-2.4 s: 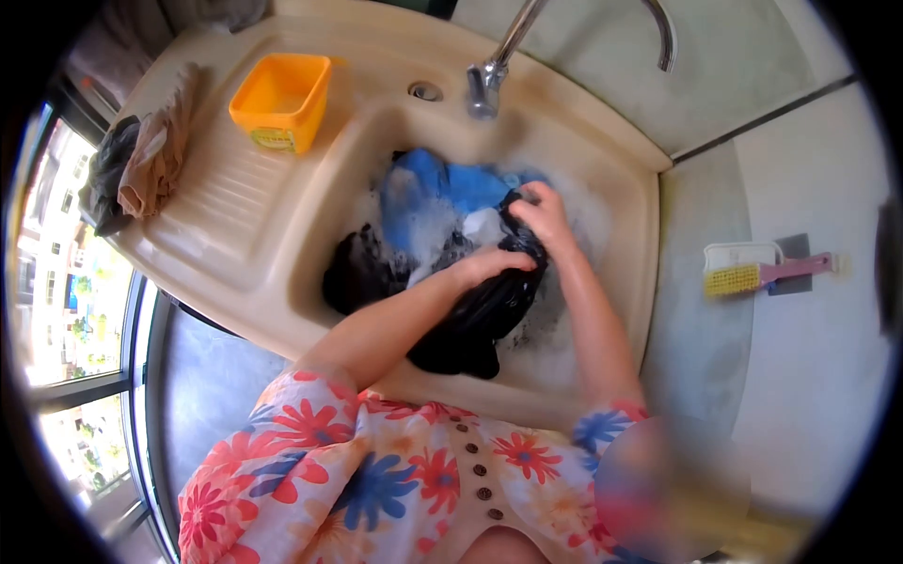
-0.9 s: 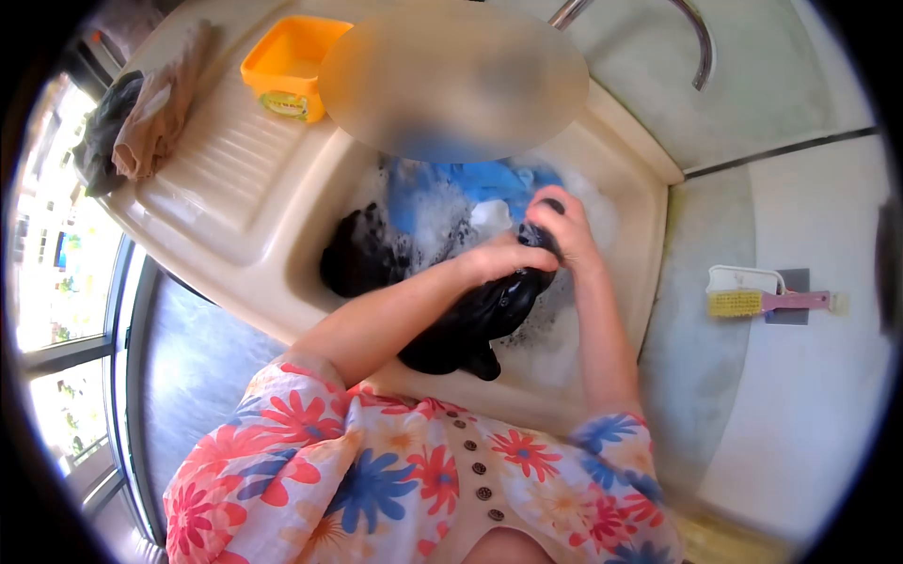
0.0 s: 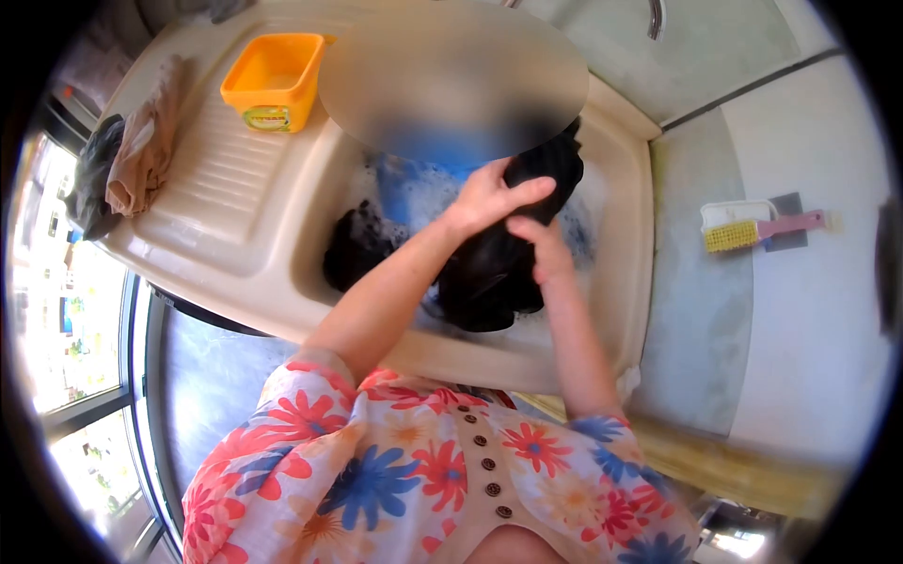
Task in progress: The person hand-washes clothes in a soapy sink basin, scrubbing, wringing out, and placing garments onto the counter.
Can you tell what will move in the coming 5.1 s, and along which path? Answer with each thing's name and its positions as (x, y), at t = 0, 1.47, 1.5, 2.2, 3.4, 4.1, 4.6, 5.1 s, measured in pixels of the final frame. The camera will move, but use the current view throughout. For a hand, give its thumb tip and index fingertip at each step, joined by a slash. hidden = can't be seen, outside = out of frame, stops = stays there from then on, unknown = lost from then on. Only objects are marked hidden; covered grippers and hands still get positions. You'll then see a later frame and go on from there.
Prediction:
black garment: (508, 233) (566, 182) (565, 182) (561, 168) (531, 186) (542, 232) (111, 81) (163, 126)
left hand: (544, 188)/(513, 158) (556, 249)/(550, 209) (548, 248)/(539, 206) (515, 167)/(535, 163) (569, 282)/(570, 246) (522, 252)/(519, 217) (129, 163)/(104, 69) (110, 195)/(76, 183)
right hand: (518, 219)/(514, 192) (582, 155)/(575, 149) (578, 156)/(576, 148) (604, 164)/(587, 147) (608, 207)/(583, 199) (575, 179)/(554, 179) unknown

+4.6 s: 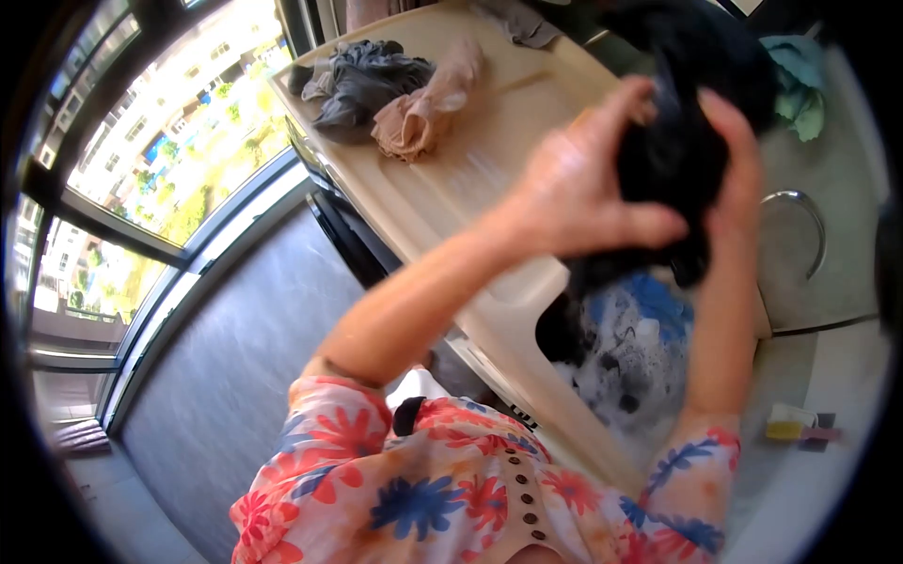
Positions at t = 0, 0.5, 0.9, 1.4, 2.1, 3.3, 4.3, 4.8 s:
black garment: (674, 148) (477, 110) (447, 101) (460, 103) stops
dark grey shorts with white pockets: hidden hidden hidden (637, 364) (623, 381) (635, 375) (655, 373) (748, 387)
tan garment: (426, 106) (429, 109) (408, 78) (428, 69) stops
grey garment: (360, 85) (372, 78) (392, 48) (387, 44) stops
left hand: (666, 232)/(637, 96) (380, 115)/(346, 69) (378, 79)/(367, 43) (364, 72)/(364, 42) (629, 344)/(651, 331) (588, 381)/(588, 374) (602, 351)/(614, 337) (675, 323)/(673, 318)
right hand: (705, 101)/(674, 93) (468, 105)/(475, 99) (442, 97)/(466, 101) (608, 308)/(607, 299) (655, 386)/(665, 378) (636, 354)/(642, 347) (675, 376)/(675, 368) (814, 365)/(818, 353)

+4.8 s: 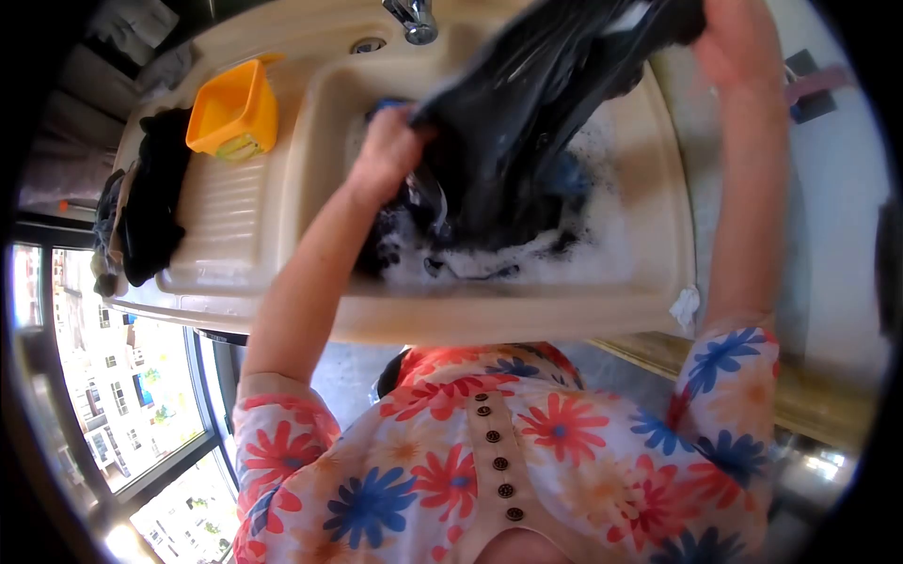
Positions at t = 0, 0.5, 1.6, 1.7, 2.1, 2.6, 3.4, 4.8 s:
dark grey shorts with white pockets: (529, 106) (536, 82) (488, 178) (454, 175) (488, 155) (520, 192) (514, 193) (494, 197)
left hand: (429, 126)/(432, 121) outside (478, 100)/(490, 90) (405, 105)/(415, 98) (380, 140)/(374, 129) (493, 192)/(485, 181) (467, 149)/(485, 155) (405, 212)/(420, 199)
right hand: outside outside (495, 196)/(497, 188) (494, 192)/(500, 192) (587, 113)/(587, 115) (544, 165)/(549, 163) (482, 146)/(494, 158) (567, 178)/(576, 177)

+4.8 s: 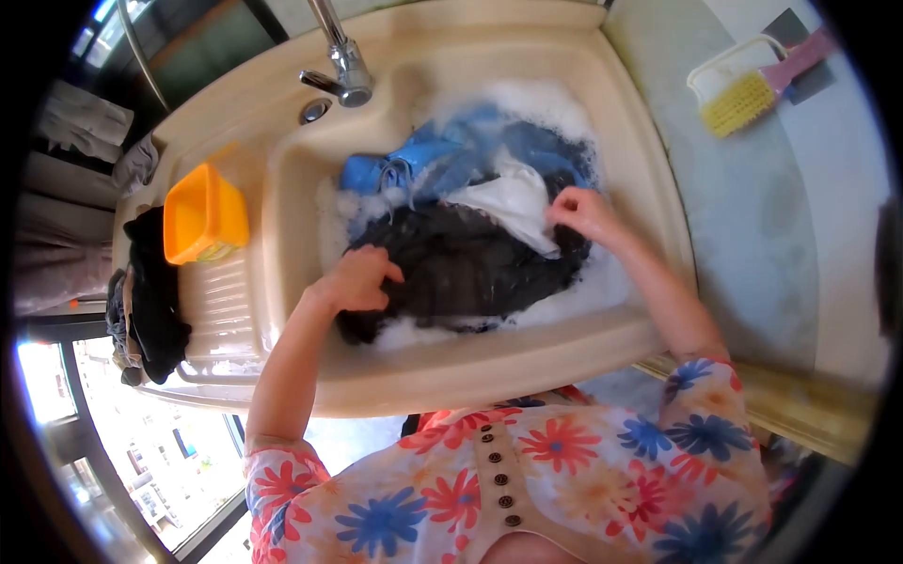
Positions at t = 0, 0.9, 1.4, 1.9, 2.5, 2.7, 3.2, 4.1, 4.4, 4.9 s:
dark grey shorts with white pockets: (466, 261) (489, 245) (486, 249) (461, 240) (435, 234) (427, 228) (430, 234) (410, 226) (420, 253) (478, 230)
left hand: (383, 287)/(396, 269) (462, 198)/(460, 199) (443, 226)/(450, 209) (431, 161)/(422, 151) (374, 126)/(412, 123) (302, 143)/(337, 124) (329, 180)/(357, 164) (235, 222)/(260, 196) (301, 221)/(311, 210) (436, 208)/(419, 199)
right hand: (546, 209)/(557, 203) (508, 143)/(500, 139) (524, 154)/(512, 130) (495, 189)/(482, 187) (471, 256)/(475, 242) (508, 233)/(508, 231) (491, 205)/(484, 204) (599, 181)/(586, 153) (600, 164)/(603, 143) (538, 165)/(541, 141)

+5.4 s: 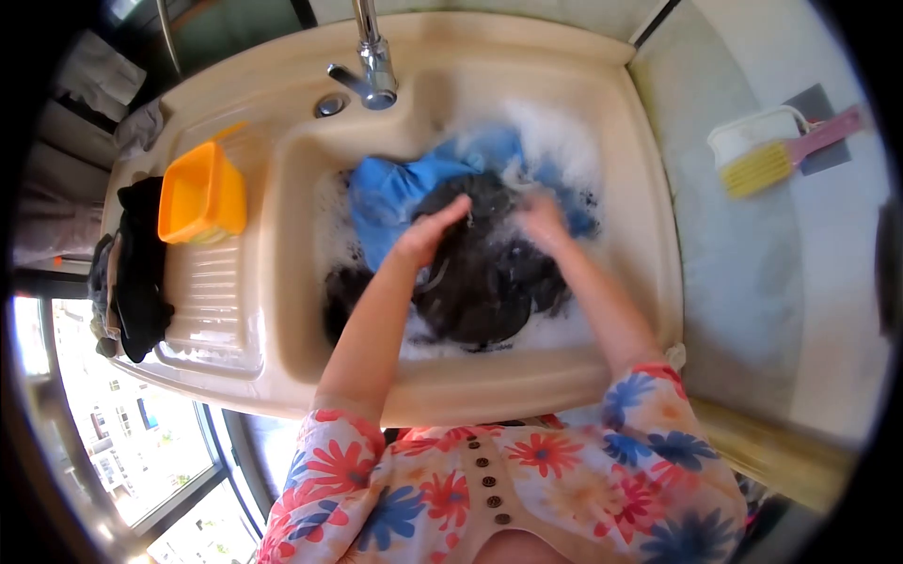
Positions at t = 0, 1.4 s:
dark grey shorts with white pockets: (483, 261) (487, 290)
left hand: (464, 207)/(466, 206) (446, 211)/(455, 214)
right hand: (501, 218)/(504, 216) (435, 252)/(440, 246)

